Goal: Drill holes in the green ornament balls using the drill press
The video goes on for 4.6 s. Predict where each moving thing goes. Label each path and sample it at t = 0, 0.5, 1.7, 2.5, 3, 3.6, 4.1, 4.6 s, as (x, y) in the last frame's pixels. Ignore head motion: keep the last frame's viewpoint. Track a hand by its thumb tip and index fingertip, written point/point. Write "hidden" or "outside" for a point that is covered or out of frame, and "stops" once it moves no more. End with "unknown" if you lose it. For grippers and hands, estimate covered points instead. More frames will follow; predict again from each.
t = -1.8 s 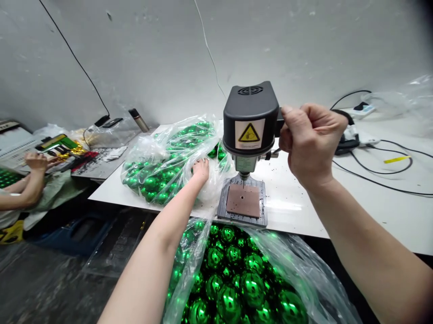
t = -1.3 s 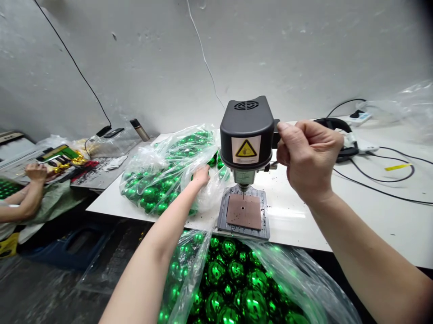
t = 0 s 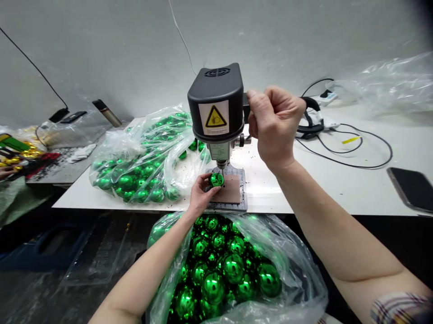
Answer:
drill press lever with red knob: (262, 121) (263, 120) (261, 141) (262, 126) (261, 115) (260, 118) (259, 120) (262, 116)
left hand: (221, 187)/(212, 175) (226, 185)/(217, 174) (230, 188)/(220, 177) (230, 187)/(220, 176) (207, 274)/(208, 253) (186, 167)/(193, 160) (191, 154)/(188, 152) (202, 154)/(201, 149)
right hand: (251, 85)/(260, 120) (246, 81)/(272, 119) (248, 125)/(266, 154) (249, 112)/(268, 137) (251, 86)/(264, 106) (247, 93)/(261, 115) (245, 90)/(260, 120) (246, 89)/(264, 117)

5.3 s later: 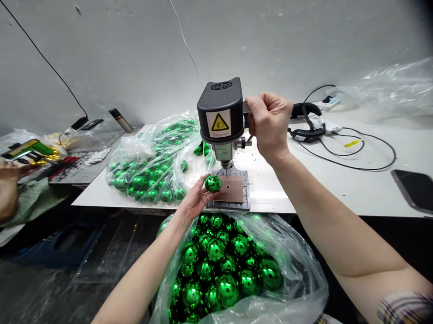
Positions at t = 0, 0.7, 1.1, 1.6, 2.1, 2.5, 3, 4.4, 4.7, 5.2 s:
shiny green ornament ball: (213, 184) (218, 180) (221, 180) (226, 181) (224, 179) (227, 181) (229, 182) (240, 240) hidden hidden
left hand: (208, 178)/(210, 176) (223, 187)/(217, 174) (225, 184)/(216, 174) (230, 187)/(217, 174) (225, 182)/(214, 174) (230, 188)/(218, 174) (234, 189)/(226, 177) (244, 252)/(241, 229) (264, 297)/(264, 255) (194, 166)/(193, 165)
right hand: (247, 99)/(263, 119) (246, 96)/(265, 119) (244, 89)/(266, 118) (244, 91)/(265, 118) (248, 95)/(265, 119) (247, 89)/(265, 109) (247, 95)/(264, 118) (248, 93)/(265, 113) (244, 88)/(264, 116) (246, 99)/(261, 123)

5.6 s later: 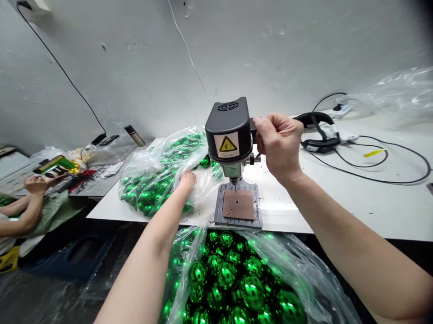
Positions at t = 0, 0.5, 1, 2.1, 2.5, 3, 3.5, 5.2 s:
shiny green ornament ball: hidden (206, 186) (221, 194) (225, 187) (229, 189) (239, 197) (238, 197) hidden
drill press lever with red knob: (268, 142) (269, 141) (270, 139) (270, 137) (267, 129) (267, 127) (271, 141) hidden
left hand: (205, 172)/(203, 169) (203, 183)/(206, 178) (216, 192)/(216, 189) (230, 192)/(223, 181) (232, 195)/(227, 184) (244, 206)/(238, 189) (244, 202)/(235, 191) outside/(273, 298)
right hand: (255, 119)/(270, 142) (254, 118)/(274, 142) (255, 111)/(276, 138) (254, 112)/(275, 140) (254, 108)/(272, 126) (252, 103)/(270, 119) (255, 121)/(274, 145) (250, 106)/(270, 130)

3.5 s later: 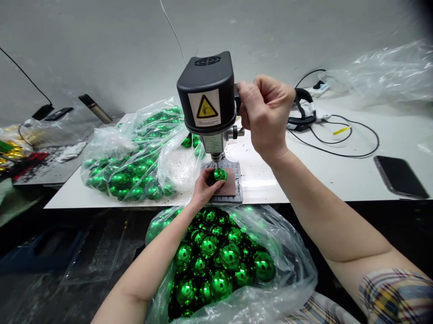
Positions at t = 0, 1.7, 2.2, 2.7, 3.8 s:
drill press lever with red knob: (254, 112) hidden hidden (273, 95) (244, 113)
open clear plastic bag of green balls: (223, 263) (223, 263) (223, 263) (223, 263) (214, 289)
left hand: (225, 181)/(216, 170) (253, 296)/(249, 262) unknown
right hand: (238, 81)/(258, 113) (232, 61)/(254, 94) unknown

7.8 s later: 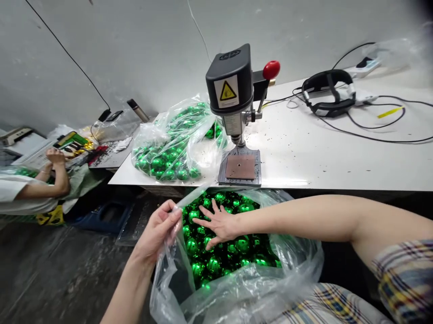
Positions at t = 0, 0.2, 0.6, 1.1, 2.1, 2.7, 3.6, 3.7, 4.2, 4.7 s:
open clear plastic bag of green balls: (231, 252) (230, 255) (217, 249) (221, 240) (226, 246) (227, 243) (233, 238) stops
left hand: (185, 209)/(175, 216) (181, 215)/(174, 222) (147, 235)/(162, 231) (160, 244)/(163, 242) (203, 183)/(205, 183) (212, 186)/(211, 183) (219, 184)/(214, 179) (219, 184)/(214, 178) (219, 184)/(215, 182) (220, 180)/(214, 179)
right hand: (205, 254)/(193, 218) (198, 248)/(190, 220) (239, 224)/(231, 220) (278, 206)/(274, 202) (245, 183)/(254, 182) (245, 183)/(251, 184) (245, 183)/(253, 172) (243, 185)/(252, 166) (241, 185)/(250, 158) (240, 180)/(251, 155)

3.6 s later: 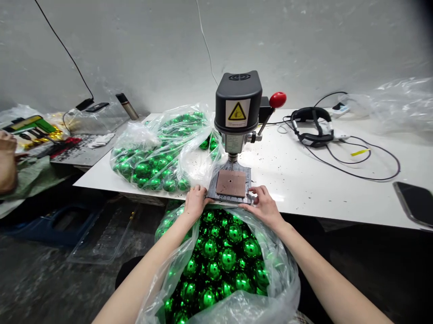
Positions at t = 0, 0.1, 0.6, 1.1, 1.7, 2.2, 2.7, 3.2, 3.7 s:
small benchtop drill press: (235, 132) (235, 132) (235, 132) (236, 127) (238, 127) (239, 126) (240, 125) (241, 121) (241, 121)
drill press lever with red knob: (272, 110) (272, 110) (272, 110) (273, 106) (273, 104) (271, 102) (273, 102) stops
open clear plastic bag of green balls: (222, 265) (221, 263) (219, 261) (220, 261) (218, 263) (218, 262) (213, 263) (209, 264) (207, 279)
left hand: (211, 200)/(205, 194) (211, 200)/(206, 193) (211, 199)/(207, 197) (212, 195)/(205, 193) (215, 199)/(209, 205) (214, 199)/(210, 202) (213, 199)/(210, 201) (204, 212)/(199, 220) (167, 240)/(164, 246)
right hand: (240, 204)/(247, 192) (237, 205)/(247, 186) (234, 204)/(245, 177) (234, 199)/(247, 175) (235, 198)/(250, 175) (236, 196)/(244, 179) (214, 195)/(210, 192) (215, 189)/(210, 189) (268, 240)/(269, 236)

